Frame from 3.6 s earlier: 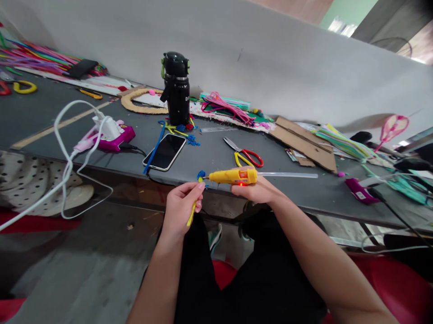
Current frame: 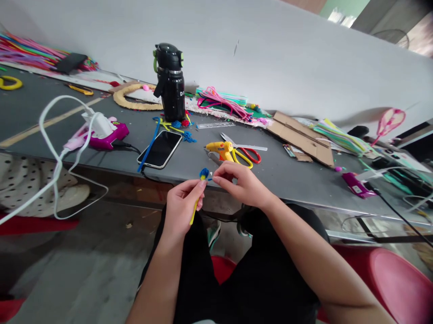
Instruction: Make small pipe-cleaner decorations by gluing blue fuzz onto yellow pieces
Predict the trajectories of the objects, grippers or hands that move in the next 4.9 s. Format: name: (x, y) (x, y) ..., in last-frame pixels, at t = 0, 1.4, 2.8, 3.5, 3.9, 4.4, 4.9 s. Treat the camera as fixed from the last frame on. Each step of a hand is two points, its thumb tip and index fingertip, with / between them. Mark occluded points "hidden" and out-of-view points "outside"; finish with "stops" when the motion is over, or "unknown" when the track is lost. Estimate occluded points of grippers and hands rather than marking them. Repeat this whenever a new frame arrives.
yellow pipe cleaner with blue fuzzy tip: (198, 196) (203, 197) (199, 199) (200, 201) (199, 201) (194, 198) (179, 195)
left hand: (206, 182)/(207, 184) (213, 186)/(212, 189) (209, 186)/(211, 189) (210, 187)/(212, 191) (209, 187)/(211, 189) (201, 184)/(205, 186) (185, 179)/(190, 179)
right hand: (215, 180)/(214, 181) (215, 178)/(217, 179) (214, 182)/(211, 177) (212, 186)/(210, 179) (219, 188)/(214, 180) (227, 168)/(240, 181) (219, 168)/(233, 176)

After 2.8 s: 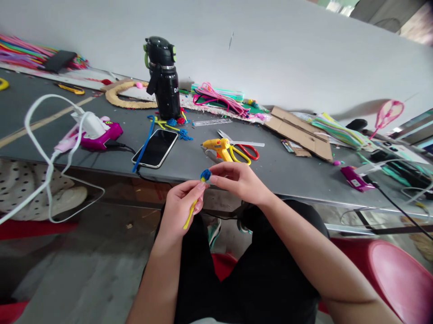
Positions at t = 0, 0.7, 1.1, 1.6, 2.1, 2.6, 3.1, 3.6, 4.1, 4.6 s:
yellow pipe cleaner with blue fuzzy tip: (196, 198) (197, 201) (196, 200) (190, 198) (175, 195) (172, 194) (167, 195) (168, 195) stops
yellow hot glue gun: (219, 148) (219, 148) (219, 148) (219, 148) (218, 147) (220, 136) stops
left hand: (205, 185)/(208, 188) (207, 186)/(209, 189) (206, 186)/(208, 188) (198, 183)/(202, 185) (181, 179)/(186, 178) (177, 179)/(182, 179) (171, 179)/(177, 179) stops
right hand: (210, 180)/(207, 175) (208, 185)/(206, 178) (215, 187)/(211, 179) (224, 165)/(238, 179) (217, 166)/(230, 173) (219, 146)/(227, 151) (190, 142)/(188, 140) (186, 139)/(185, 138) (187, 138)/(186, 137) (186, 135)/(183, 134)

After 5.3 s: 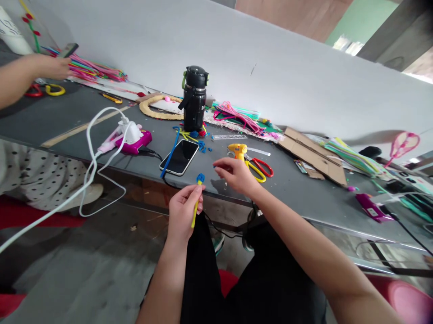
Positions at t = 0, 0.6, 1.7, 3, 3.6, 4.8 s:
yellow pipe cleaner with blue fuzzy tip: (197, 201) (215, 205) (209, 206) (212, 205) (212, 205) (214, 210)
yellow hot glue gun: (239, 151) (239, 151) (251, 160) (247, 190) (248, 191) (241, 158)
left hand: (203, 187)/(205, 187) (222, 192)/(221, 195) (217, 193)/(216, 198) (221, 193)/(218, 196) (221, 194)/(218, 196) (223, 197)/(223, 200)
right hand: (215, 169)/(212, 167) (226, 197)/(229, 187) (246, 170)/(247, 172) (244, 201)/(244, 204) (245, 202)/(244, 205) (233, 164)/(241, 166)

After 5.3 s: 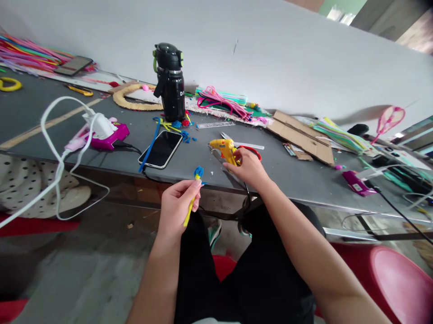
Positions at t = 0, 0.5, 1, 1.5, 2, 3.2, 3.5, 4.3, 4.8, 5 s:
yellow pipe cleaner with blue fuzzy tip: (193, 197) (199, 197) (199, 197) (201, 197) (204, 197) (203, 204) stops
left hand: (201, 182)/(202, 187) (206, 183)/(207, 187) (207, 183)/(206, 189) (209, 186)/(209, 187) (211, 189)/(211, 186) (213, 193)/(212, 194) (214, 194)/(213, 195) (214, 193)/(214, 195) stops
right hand: (225, 164)/(233, 158) (208, 184)/(208, 187) (208, 186)/(210, 187) (214, 182)/(214, 181) (218, 180)/(217, 181) (219, 190)/(211, 181) (218, 190)/(213, 183) (219, 191)/(214, 185) (220, 186)/(212, 176) (219, 192)/(210, 178)

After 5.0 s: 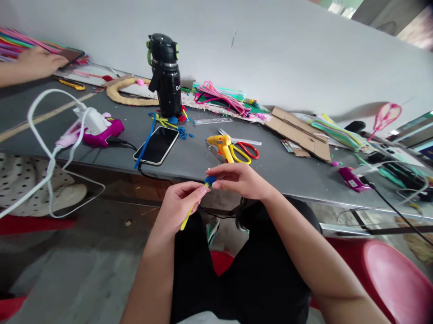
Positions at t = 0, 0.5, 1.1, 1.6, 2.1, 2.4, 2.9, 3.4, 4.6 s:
yellow pipe cleaner with blue fuzzy tip: (196, 201) (195, 204) (167, 195) (163, 195) (172, 192) (197, 186) (208, 186) (211, 186) (212, 182)
yellow hot glue gun: (221, 144) (221, 144) (221, 144) (221, 144) (221, 144) (221, 144) (221, 144) hidden (248, 171)
left hand: (208, 188)/(209, 191) (209, 188)/(211, 193) (174, 178)/(178, 179) (171, 179)/(176, 181) (179, 177)/(182, 178) (204, 175)/(204, 176) (215, 174)/(215, 178) (219, 175)/(217, 178) (217, 179)/(217, 180)
right hand: (216, 188)/(206, 174) (213, 188)/(208, 182) (188, 136)/(184, 134) (185, 134)/(185, 132) (191, 153)/(187, 153) (212, 174)/(208, 172) (218, 177)/(218, 177) unknown

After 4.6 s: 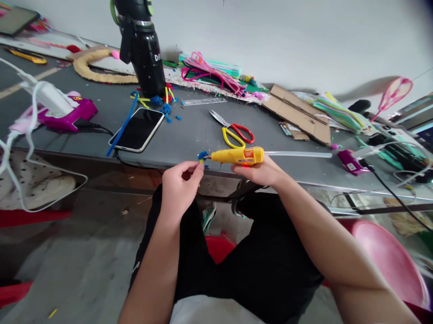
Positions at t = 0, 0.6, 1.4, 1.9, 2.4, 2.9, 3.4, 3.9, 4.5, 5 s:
yellow hot glue gun: (240, 157) (239, 158) (244, 145) (210, 122) stops
right hand: (234, 170)/(239, 172) (234, 170)/(240, 172) (234, 155)/(239, 158) (201, 129)/(210, 129) (217, 146)/(225, 145) (205, 165)/(207, 167) (206, 166)/(208, 166) (211, 163)/(212, 164) (214, 160)/(213, 163) (214, 160)/(215, 163)

